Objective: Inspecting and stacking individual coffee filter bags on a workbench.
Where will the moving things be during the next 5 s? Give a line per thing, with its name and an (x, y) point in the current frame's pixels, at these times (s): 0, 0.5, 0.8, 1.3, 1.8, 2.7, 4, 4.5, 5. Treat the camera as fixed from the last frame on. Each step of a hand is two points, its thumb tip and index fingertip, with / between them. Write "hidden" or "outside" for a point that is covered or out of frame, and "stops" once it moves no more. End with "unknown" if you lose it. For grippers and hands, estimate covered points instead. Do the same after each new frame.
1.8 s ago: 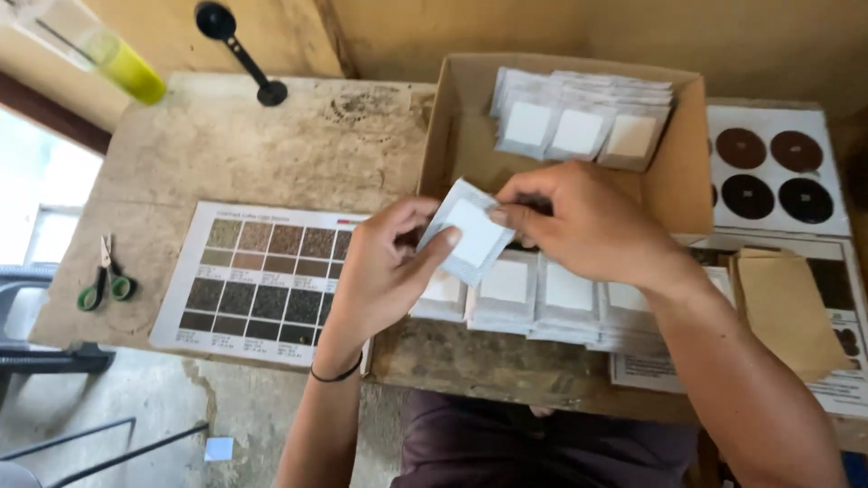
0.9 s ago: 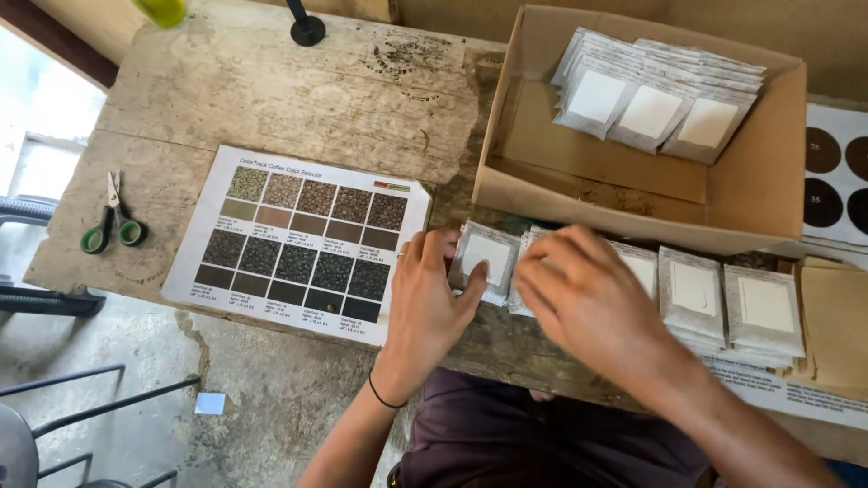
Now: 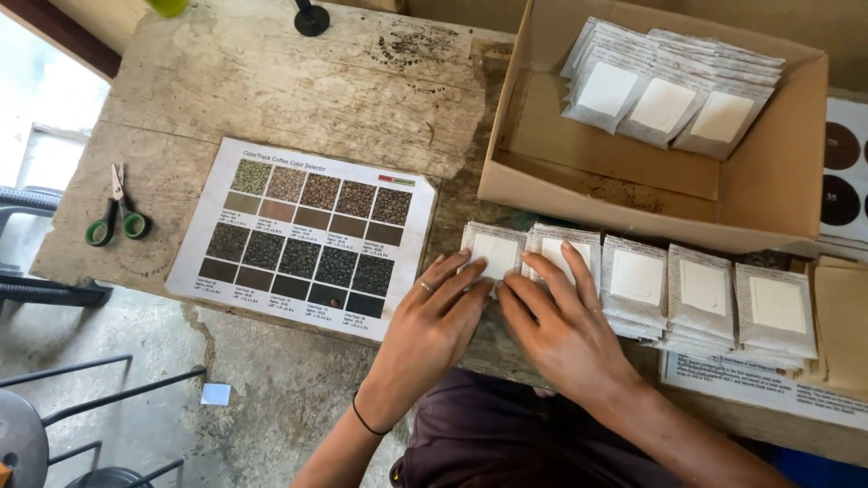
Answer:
white coffee filter bag: (662, 106) (662, 106) (662, 106) (662, 106) (668, 103) (729, 124) (729, 117) (719, 136) (709, 141)
left hand: (485, 303)/(490, 283) (490, 309)/(505, 293) (508, 313)/(505, 297) (683, 164)/(656, 170) (662, 129)/(651, 112) (761, 91)/(767, 42) (730, 123)/(724, 121) (786, 85)/(760, 106) (798, 74)/(778, 99)
right hand: (518, 301)/(506, 291) (525, 300)/(536, 287) (530, 301)/(544, 285) (770, 148)/(752, 137) (706, 93)/(723, 76) (800, 97)/(784, 88) (829, 98)/(810, 94) (796, 96)/(786, 90) (789, 114)/(783, 95)

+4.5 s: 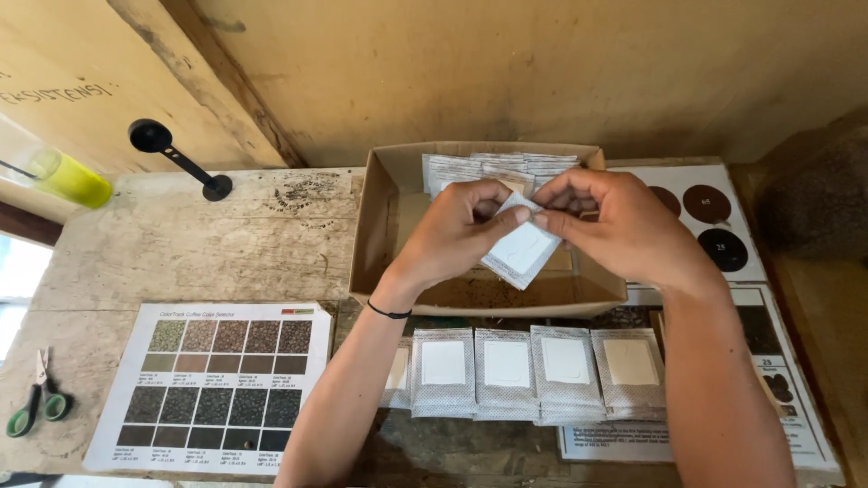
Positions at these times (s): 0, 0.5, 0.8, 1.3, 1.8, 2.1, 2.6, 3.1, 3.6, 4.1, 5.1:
white coffee filter bag: (521, 243) (515, 248) (514, 251) (518, 241) (522, 244) (527, 248) (529, 242) (537, 245) (540, 251) (548, 254) (535, 226)
left hand: (526, 214)/(517, 230) (526, 209)/(526, 224) (535, 220)/(534, 228) (527, 214)/(532, 203) (530, 223)/(529, 212) (535, 226)/(534, 220) (531, 241)/(531, 227) (532, 261)/(529, 233) (536, 271)/(532, 242) (557, 275)/(543, 236) (535, 242)/(529, 212)
right hand: (535, 221)/(534, 214) (540, 232)/(534, 217) (540, 232)/(540, 221) (542, 212)/(549, 222) (542, 208)/(548, 228) (537, 207)/(540, 224) (539, 199)/(539, 212) (535, 204)/(541, 213) (531, 213)/(531, 214) (522, 216)/(526, 210) (543, 219)/(544, 183)

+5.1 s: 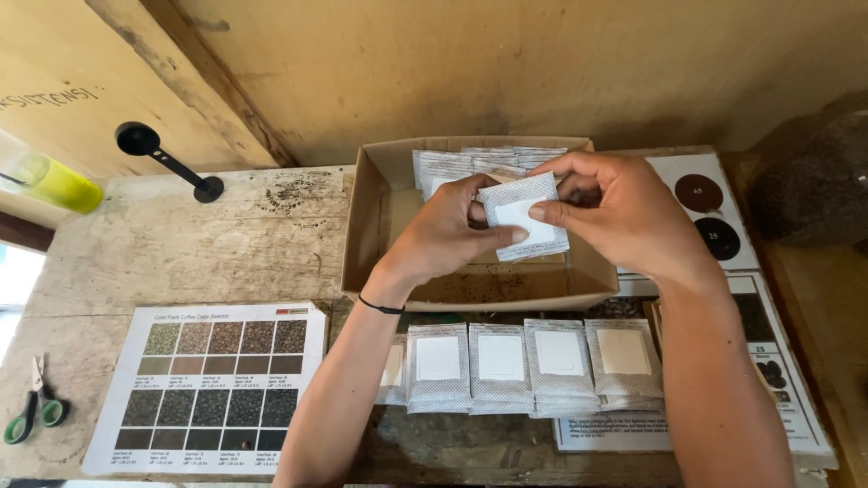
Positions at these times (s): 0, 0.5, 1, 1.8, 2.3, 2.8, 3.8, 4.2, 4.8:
white coffee filter bag: (525, 218) (519, 208) (516, 224) (518, 237) (523, 232) (524, 228) (481, 244) (382, 353) (376, 366)
left hand: (524, 235)/(518, 205) (520, 211)/(518, 191) (526, 203)/(522, 209) (514, 187)/(487, 220) (534, 225)/(483, 235) (516, 218)/(504, 234) (451, 284)/(449, 263) (347, 371)/(341, 364) (351, 373)/(337, 358)
right hand: (530, 212)/(531, 175) (526, 220)/(527, 178) (529, 232)/(524, 185) (532, 243)/(522, 185) (538, 234)/(532, 190) (560, 229)/(554, 192) (486, 247)/(481, 200) (355, 359)/(350, 300) (373, 382)/(367, 369)

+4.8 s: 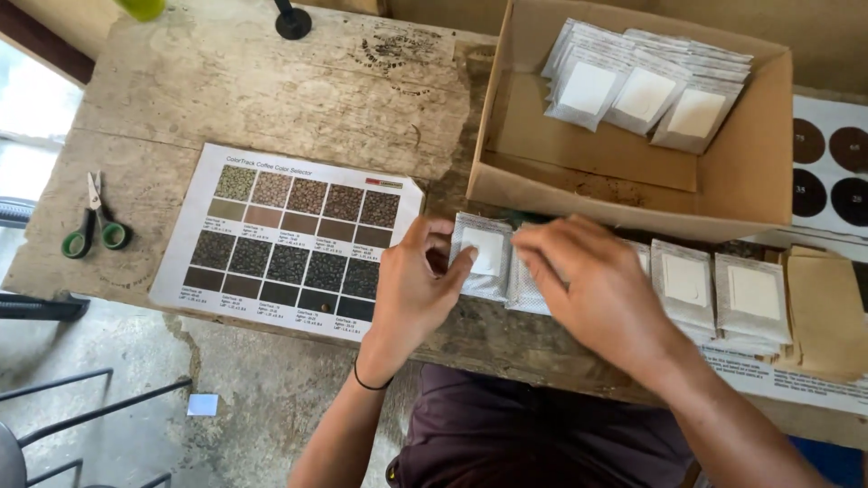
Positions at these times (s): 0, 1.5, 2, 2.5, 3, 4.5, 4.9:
white coffee filter bag: (643, 96) (643, 96) (643, 96) (643, 96) (643, 96) (772, 101) (773, 68)
white coffee filter bag: hidden hidden hidden hidden hidden (713, 84) (738, 97)
left hand: (474, 251)/(454, 233) (515, 283)/(512, 253) (549, 318)/(532, 259) (573, 313)/(557, 292) (705, 132)/(697, 125) (747, 116)/(712, 56) (762, 63)/(749, 57)
right hand: (519, 259)/(516, 244) (566, 310)/(577, 271) (572, 312)/(572, 292) (578, 324)/(576, 294) (768, 102)/(757, 92) (827, 90)/(822, 93) (832, 90)/(854, 66)

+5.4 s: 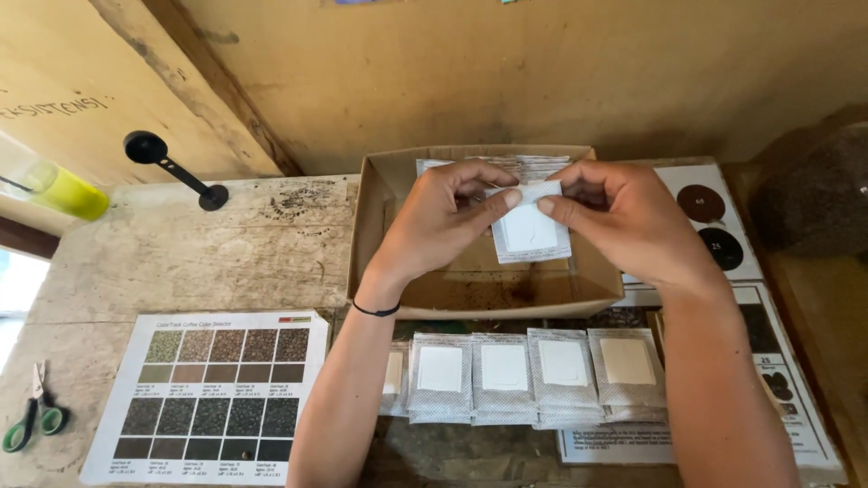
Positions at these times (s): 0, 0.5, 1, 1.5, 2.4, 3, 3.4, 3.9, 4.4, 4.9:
left hand: (517, 198)/(519, 188) (511, 199)/(506, 194) (505, 197)/(499, 181) (537, 287)/(562, 192) (546, 247)/(536, 199) (546, 240)/(527, 197) (546, 238)/(521, 190) (547, 254)/(513, 198) (535, 237)/(536, 216) (545, 212)/(543, 213)
right hand: (543, 205)/(537, 208) (538, 203)/(541, 183) (542, 207)/(541, 158) (543, 215)/(545, 177) (567, 176)/(556, 198) (568, 191)/(558, 214) (569, 191)/(559, 214) (548, 229)/(544, 241) (571, 212)/(553, 213) (550, 218)/(551, 225)

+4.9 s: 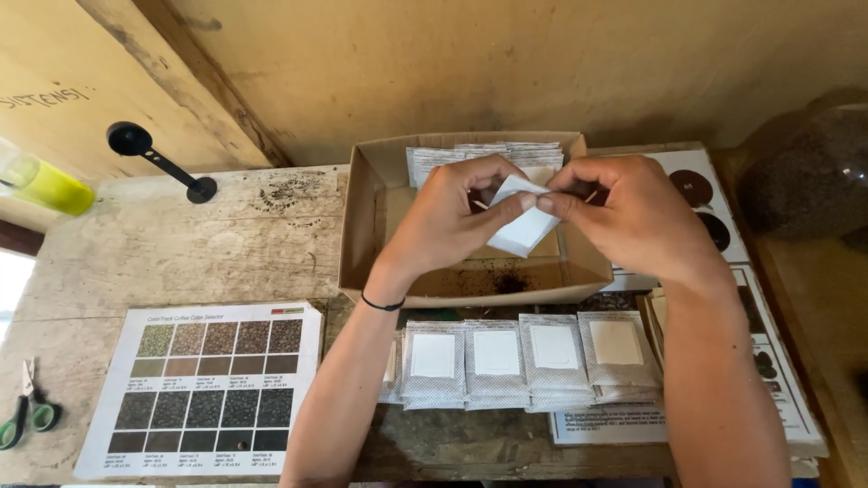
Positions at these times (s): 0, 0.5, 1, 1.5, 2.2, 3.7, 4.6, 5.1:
white coffee filter bag: (522, 217) (523, 216) (524, 218) (525, 209) (529, 205) (331, 217) (325, 230) (322, 240)
white coffee filter bag: hidden hidden hidden hidden hidden (460, 210) (485, 198) (492, 182)
left hand: (535, 198)/(534, 200) (523, 183)/(516, 198) (529, 189)/(528, 203) (511, 176)/(507, 203) (523, 203)/(466, 217) (323, 243)/(333, 228) (359, 195)/(371, 176) (466, 196)/(454, 167)
right hand: (541, 205)/(542, 212) (565, 184)/(563, 186) (541, 194)/(537, 200) (554, 184)/(567, 188) (546, 191)/(552, 188) (536, 186)/(549, 198) (505, 187)/(521, 176) (525, 180)/(519, 177)

